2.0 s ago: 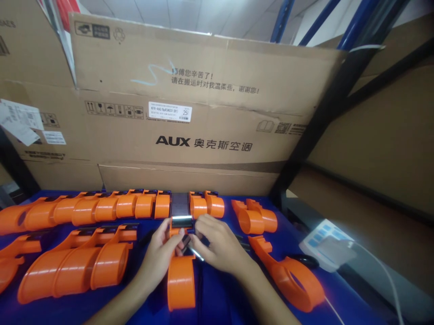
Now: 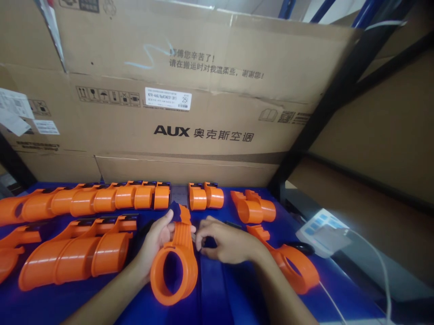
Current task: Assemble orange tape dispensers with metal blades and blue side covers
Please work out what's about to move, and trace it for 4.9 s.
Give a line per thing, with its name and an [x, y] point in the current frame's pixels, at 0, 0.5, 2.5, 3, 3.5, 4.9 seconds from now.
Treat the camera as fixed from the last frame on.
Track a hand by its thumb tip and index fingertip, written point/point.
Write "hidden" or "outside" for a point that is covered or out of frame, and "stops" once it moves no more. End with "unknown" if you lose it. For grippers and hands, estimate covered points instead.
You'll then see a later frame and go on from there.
orange tape dispenser: [176, 264] [176, 267] [181, 253] [195, 236] [195, 233] [179, 217]
small blue side cover: [175, 210] [178, 213] [171, 209] [175, 219] [174, 223] hidden
translucent blue cover plate: hidden [212, 260] [201, 204] [201, 216] [200, 214] [194, 219]
left hand: [173, 209]/[189, 219] [176, 212]/[193, 226] [171, 210]/[181, 205] [180, 219]/[174, 207] [179, 222]/[172, 202] [173, 219]/[166, 200]
right hand: [205, 250]/[200, 252] [207, 249]/[199, 249] [204, 204]/[195, 189] [195, 221]/[188, 203] [195, 222]/[194, 197] [191, 232]/[193, 197]

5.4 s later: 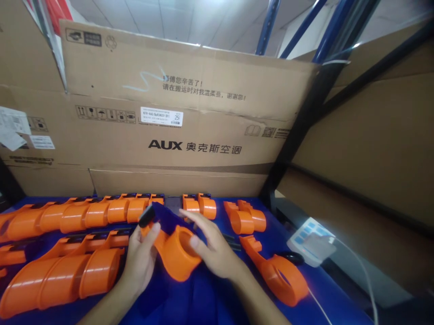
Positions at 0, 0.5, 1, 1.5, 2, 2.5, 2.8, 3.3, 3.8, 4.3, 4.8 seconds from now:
orange tape dispenser: [174, 246] [166, 226] [230, 194] [221, 206] [220, 210] stops
orange tape dispenser: [239, 219] [239, 219] [240, 214] [241, 210] [242, 207] [241, 207] [236, 205] [217, 197] [158, 252] [161, 264] [161, 265]
translucent blue cover plate: [170, 218] [157, 212] hidden hidden hidden hidden hidden hidden hidden hidden hidden
metal blade: hidden hidden [188, 254] [188, 254] [188, 254] [188, 254] [188, 254] [188, 254] [188, 254] [184, 247] [186, 243]
left hand: [158, 223]/[155, 214] [149, 213]/[154, 210] [159, 221]/[165, 216] [163, 223]/[170, 218] [160, 222]/[168, 218] [165, 223]/[170, 222] [165, 223]/[170, 222] [167, 224]/[169, 217] [155, 215]/[171, 225] [163, 218]/[173, 238] [164, 218]/[172, 239]
right hand: [189, 239]/[181, 214] [179, 252]/[180, 220] [231, 195]/[241, 188] [221, 203]/[228, 196] [236, 216]/[238, 207] [237, 216]/[235, 202] [238, 208]/[240, 195] [227, 206]/[230, 193] [192, 229]/[184, 225] [192, 249]/[190, 248] [194, 247]/[189, 247]

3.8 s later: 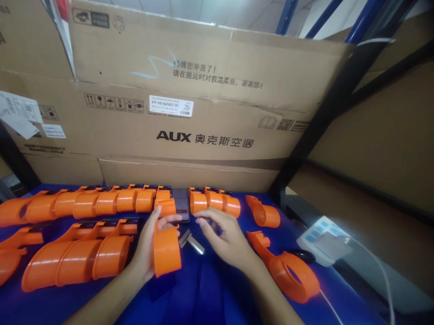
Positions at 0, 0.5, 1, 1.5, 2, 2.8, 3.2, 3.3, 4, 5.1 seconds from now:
orange tape dispenser: [166, 242] [169, 254] [169, 254] [169, 255] [169, 255] [173, 257] [171, 255] [172, 256] [180, 259] hidden
metal blade: [197, 245] [192, 239] [194, 235] [195, 237] [196, 225] [199, 206] [198, 206] [198, 207] [194, 208] hidden
left hand: [163, 207]/[180, 217] [171, 210]/[182, 229] [173, 210]/[180, 230] [172, 211]/[181, 230] [172, 211]/[180, 230] [177, 214]/[181, 225] [174, 211]/[186, 228] [173, 211]/[186, 230] [179, 216]/[190, 228] unknown
right hand: [201, 222]/[193, 217] [200, 241]/[198, 241] [202, 240]/[197, 239] [199, 233]/[197, 235] [207, 229]/[206, 229] [204, 207]/[205, 207] [203, 209]/[203, 210] [203, 209]/[203, 210] [198, 211]/[196, 211] [182, 244]/[167, 231]

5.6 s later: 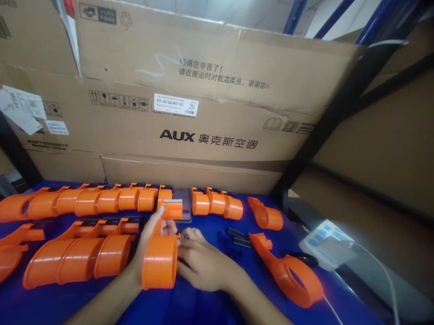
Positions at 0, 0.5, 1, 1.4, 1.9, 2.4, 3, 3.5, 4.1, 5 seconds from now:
orange tape dispenser: [161, 252] [162, 256] [167, 257] [169, 258] [182, 264] [185, 268] [178, 265] [181, 267] stops
metal blade: [172, 200] [175, 202] [179, 205] [181, 206] [182, 210] [186, 213] [181, 210] stops
black plastic blade holder: hidden hidden [221, 230] [205, 225] [197, 213] [190, 218] [181, 216] stops
small blue side cover: hidden hidden hidden hidden hidden hidden [203, 236] [207, 218] [199, 217] [191, 229]
left hand: [165, 206]/[170, 219] [167, 210]/[174, 227] [171, 211]/[177, 230] [176, 211]/[179, 229] [186, 220]/[188, 223] [189, 227]/[191, 223] [183, 227]/[183, 225] [187, 222]/[187, 222] [186, 221]/[184, 221] [188, 221]/[188, 219]
right hand: [176, 259]/[171, 255] [230, 223]/[230, 225] [220, 232]/[219, 234] [204, 225]/[201, 223] [203, 220]/[199, 209] [199, 224]/[193, 214] [203, 236]/[200, 236] [209, 216]/[210, 219] [198, 220]/[200, 214] [195, 225]/[200, 233]

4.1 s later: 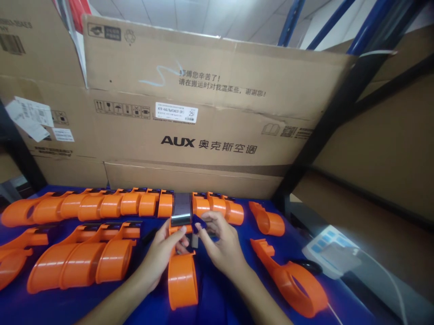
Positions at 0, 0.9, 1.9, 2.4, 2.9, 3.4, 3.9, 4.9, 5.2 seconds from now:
orange tape dispenser: [182, 271] [183, 272] [178, 291] [180, 290] [167, 266] [172, 275] [172, 279] [173, 258] [175, 268]
black plastic blade holder: [181, 221] [182, 223] [190, 234] hidden hidden hidden hidden hidden hidden
small blue side cover: [199, 222] [191, 235] [200, 240] [193, 236] [161, 211] [167, 219] [168, 221] [163, 212] [168, 217]
left hand: [186, 226]/[185, 226] [188, 227]/[188, 224] [194, 240]/[194, 220] [195, 237]/[198, 225] [163, 211]/[182, 210] [164, 216]/[187, 216] [165, 219]/[190, 224] [163, 212]/[181, 217] [169, 215]/[182, 213]
right hand: [198, 225]/[201, 219] [196, 230]/[200, 238] [207, 226]/[192, 214] [195, 227]/[197, 222] [185, 242]/[183, 251] [172, 263]/[166, 258] [174, 255]/[174, 259] [197, 220]/[190, 224] [191, 224]/[194, 217]

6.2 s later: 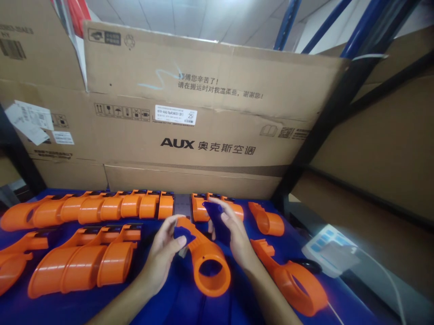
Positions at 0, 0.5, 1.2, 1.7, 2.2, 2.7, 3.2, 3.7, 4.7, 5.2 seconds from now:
orange tape dispenser: [206, 262] [203, 249] [203, 250] [181, 228] [179, 229] [178, 229] [198, 260] [206, 203] [251, 213] [251, 214]
black plastic blade holder: hidden hidden hidden hidden hidden hidden [177, 223] [187, 180] hidden hidden
translucent blue cover plate: [216, 217] [208, 227] [208, 229] [200, 234] [197, 238] [196, 238] [192, 231] [197, 190] hidden hidden
left hand: [185, 234]/[182, 217] [187, 234]/[180, 214] [187, 237]/[180, 214] [184, 233]/[176, 208] [185, 234]/[176, 219] [185, 233]/[174, 219] [182, 235]/[179, 219] [165, 213]/[173, 209] [197, 241]/[198, 240] [208, 267]/[208, 267]
right hand: [220, 211]/[209, 199] [204, 234]/[200, 216] [203, 237]/[199, 217] [194, 247]/[196, 216] [192, 249]/[194, 221] [192, 249]/[194, 219] [207, 225]/[197, 234] [219, 218]/[225, 199] [253, 214]/[257, 207] [275, 259]/[270, 246]

